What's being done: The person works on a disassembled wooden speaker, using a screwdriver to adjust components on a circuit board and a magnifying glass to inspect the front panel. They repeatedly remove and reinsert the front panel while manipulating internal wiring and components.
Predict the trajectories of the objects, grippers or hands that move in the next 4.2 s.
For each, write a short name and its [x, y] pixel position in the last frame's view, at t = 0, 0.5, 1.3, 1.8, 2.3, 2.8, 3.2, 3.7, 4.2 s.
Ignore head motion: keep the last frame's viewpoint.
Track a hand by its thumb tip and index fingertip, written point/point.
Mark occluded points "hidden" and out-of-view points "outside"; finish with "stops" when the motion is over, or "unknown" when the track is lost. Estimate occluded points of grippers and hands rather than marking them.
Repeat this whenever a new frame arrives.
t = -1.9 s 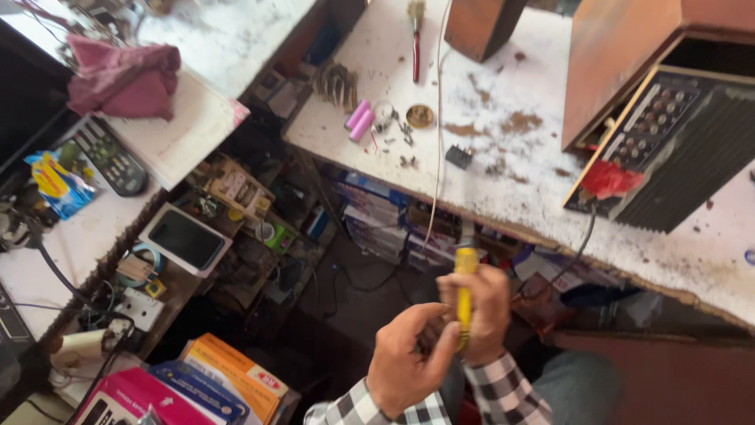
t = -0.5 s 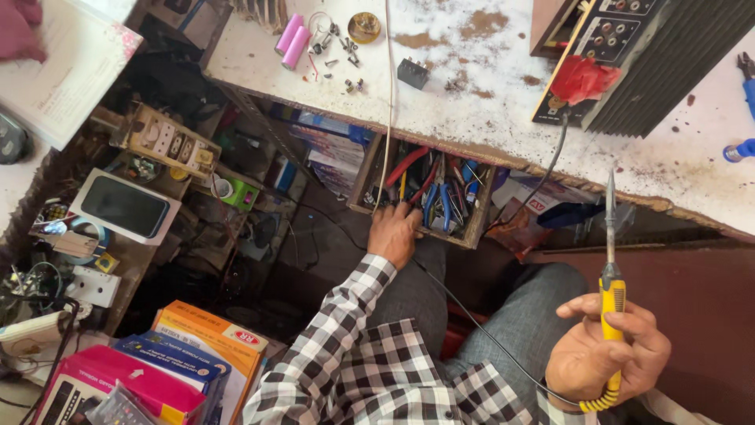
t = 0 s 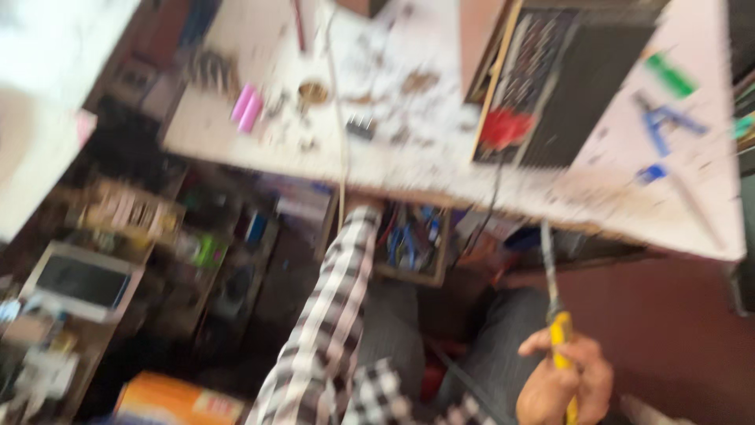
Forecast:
yellow soldering iron: [560, 328] [533, 323] [526, 321] [561, 316] [624, 285] [603, 269] [595, 261] stops
black magnifying glass: hidden hidden hidden [408, 274] [535, 105] [548, 93] [539, 96] [533, 115] [527, 131]
left hand: [402, 201]/[384, 191] [400, 194]/[380, 186] [391, 207]/[369, 197] [395, 291]/[396, 298] [522, 137]/[523, 130] [532, 129]/[537, 117] [526, 129]/[533, 114] [519, 147]/[525, 133] [514, 160]/[518, 142]
right hand: [570, 375]/[570, 348] [540, 366]/[534, 337] [536, 352]/[529, 332] [578, 327]/[556, 321] [648, 308]/[616, 287] [622, 286]/[612, 275] [615, 280]/[616, 265] [609, 278]/[608, 261] [609, 280]/[607, 272]

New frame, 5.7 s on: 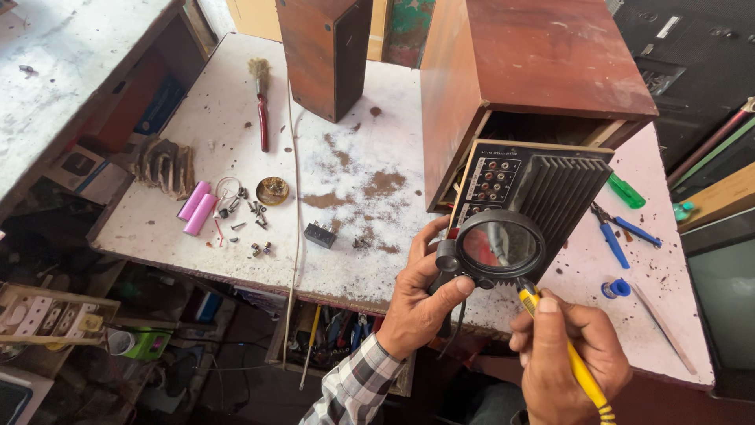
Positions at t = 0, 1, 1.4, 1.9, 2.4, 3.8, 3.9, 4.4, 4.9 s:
yellow soldering iron: [537, 309] [566, 306] [547, 303] [523, 306] [551, 318] [545, 316] [544, 315] [538, 311] [520, 305]
right hand: [549, 301]/[542, 312] [591, 292]/[575, 305] [570, 286]/[552, 296] [540, 292]/[528, 295] [580, 310]/[563, 319] [577, 306]/[558, 314] [576, 306]/[559, 315] [566, 303]/[552, 315] [548, 291]/[530, 300]

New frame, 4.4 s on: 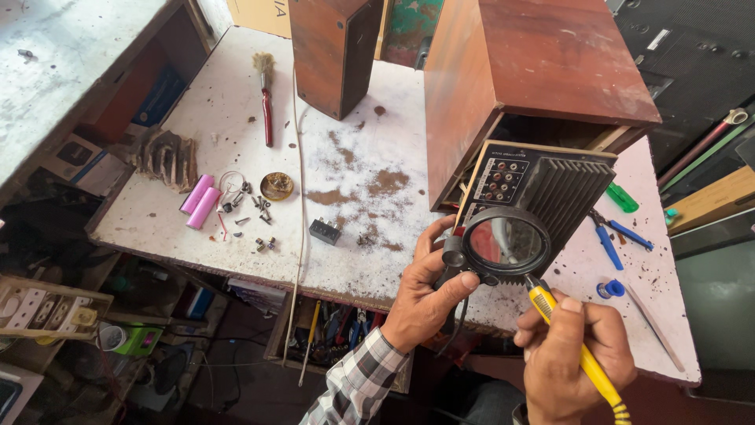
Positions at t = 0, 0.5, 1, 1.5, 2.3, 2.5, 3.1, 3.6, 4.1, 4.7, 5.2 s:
yellow soldering iron: [547, 307] [533, 299] [565, 316] [554, 343] [152, 202] [157, 190] [171, 197] stops
black magnifying glass: [490, 249] [489, 250] [490, 250] [445, 283] [117, 409] [158, 393] [356, 302] [344, 335] hidden hidden hidden
white speaker cable with red plug: [302, 231] [302, 231] [302, 231] [302, 231] [302, 231] [302, 231] [302, 231] [302, 231] [311, 262] [282, 290] [330, 299]
left hand: [474, 281]/[480, 262] [474, 282]/[479, 260] [478, 281]/[480, 263] [421, 317]/[436, 308] outside outside/[159, 418] [341, 339]/[341, 348] [353, 350]/[335, 334] [287, 405]/[275, 377] [364, 368]/[383, 364] outside
right hand: [569, 300]/[554, 312] [552, 289]/[534, 297] [592, 310]/[572, 313] [561, 353]/[574, 341] [145, 239]/[134, 207] [149, 226]/[139, 194] [348, 407]/[349, 366] [377, 415]/[375, 403] [279, 378]/[271, 385] [505, 406]/[493, 396] [535, 288]/[546, 273]

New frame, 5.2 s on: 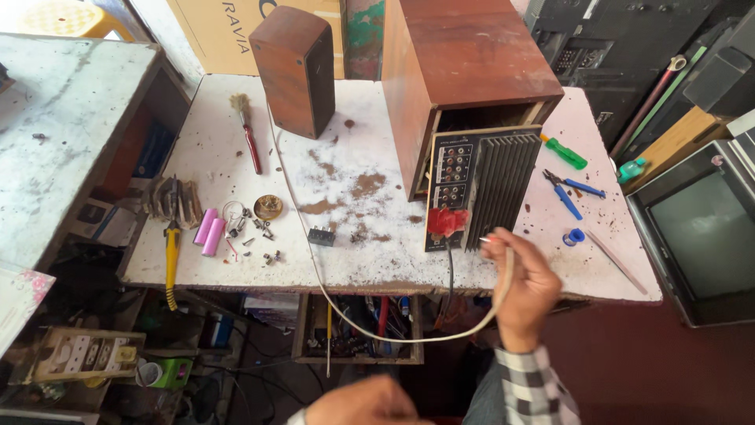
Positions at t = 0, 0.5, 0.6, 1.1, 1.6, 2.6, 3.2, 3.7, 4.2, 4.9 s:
wooden tool drawer: [359, 328] [359, 328] [359, 328] [359, 328] [359, 328] [359, 328] [359, 328] [359, 328] [363, 318] [361, 299]
speaker amplifier panel with circuit boards: [481, 189] [485, 182] [486, 183] [485, 183] [486, 182] [481, 187] [481, 187] [479, 191] [483, 180] [525, 200]
white speaker cable with red plug: [327, 295] [316, 282] [315, 281] [314, 277] [313, 276] [319, 299] [256, 330] [255, 329] [257, 317] [285, 270]
left hand: outside [436, 208]/[429, 170] [435, 208]/[431, 174] [429, 208]/[431, 180] [427, 211]/[429, 178] [414, 337]/[433, 329] outside [371, 391]/[374, 396] [373, 349]/[373, 349] [447, 275]/[401, 233]
right hand: [494, 245]/[499, 231] [450, 201]/[457, 192] [449, 200]/[457, 191] [442, 197]/[449, 197] [444, 199]/[452, 198] [450, 287]/[454, 278] [357, 391]/[351, 368] [466, 221]/[532, 187] [458, 210]/[521, 177] [506, 228]/[497, 210]

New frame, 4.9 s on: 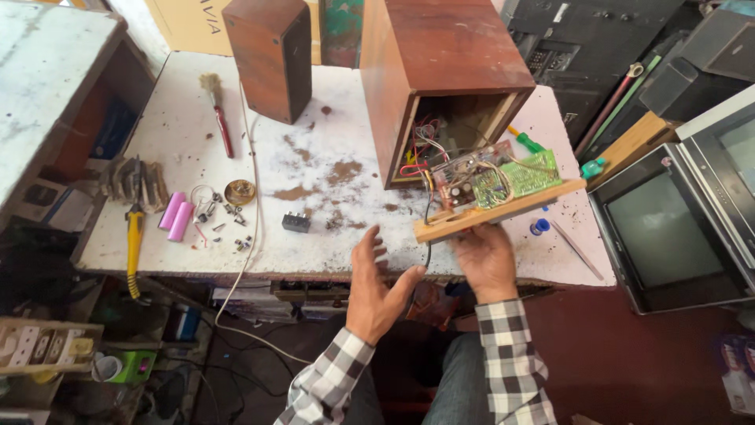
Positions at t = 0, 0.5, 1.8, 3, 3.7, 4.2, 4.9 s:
speaker amplifier panel with circuit boards: [498, 198] [465, 213] [468, 219] [459, 212] [457, 212] [457, 213] [484, 207]
left hand: [418, 269]/[374, 226] [406, 244]/[415, 221] [439, 265]/[418, 223] [437, 262]/[416, 221] [437, 261]/[417, 222] [439, 261]/[415, 226] [412, 226]/[410, 207]
right hand: [478, 225]/[470, 207] [454, 233]/[454, 221] [461, 268]/[453, 261] [524, 219]/[519, 208] [526, 213]/[519, 210] [528, 213]/[524, 209] [524, 223]/[532, 198]

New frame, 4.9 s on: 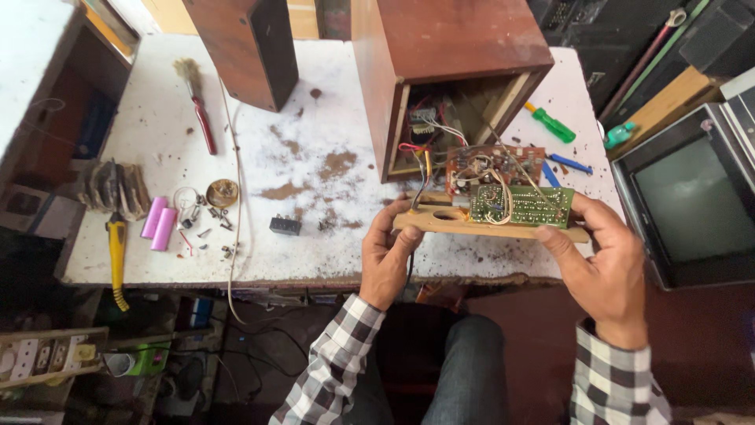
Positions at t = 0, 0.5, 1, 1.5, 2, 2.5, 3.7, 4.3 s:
speaker amplifier panel with circuit boards: [493, 207] [490, 189] [474, 195] [470, 201] [451, 203] [457, 192] [452, 211] [441, 210]
left hand: [412, 228]/[410, 205] [387, 193]/[405, 179] [389, 187]/[405, 172] [441, 225]/[410, 205] [413, 242]/[383, 232] [440, 255]/[401, 217] [425, 261]/[394, 223] [433, 235]/[411, 239]
right hand: [541, 229]/[551, 197] [528, 237]/[559, 179] [525, 240]/[537, 202] [510, 219]/[520, 192] [512, 206]/[505, 181] [508, 185]/[514, 151] [529, 192]/[521, 196] [509, 216]/[491, 215]

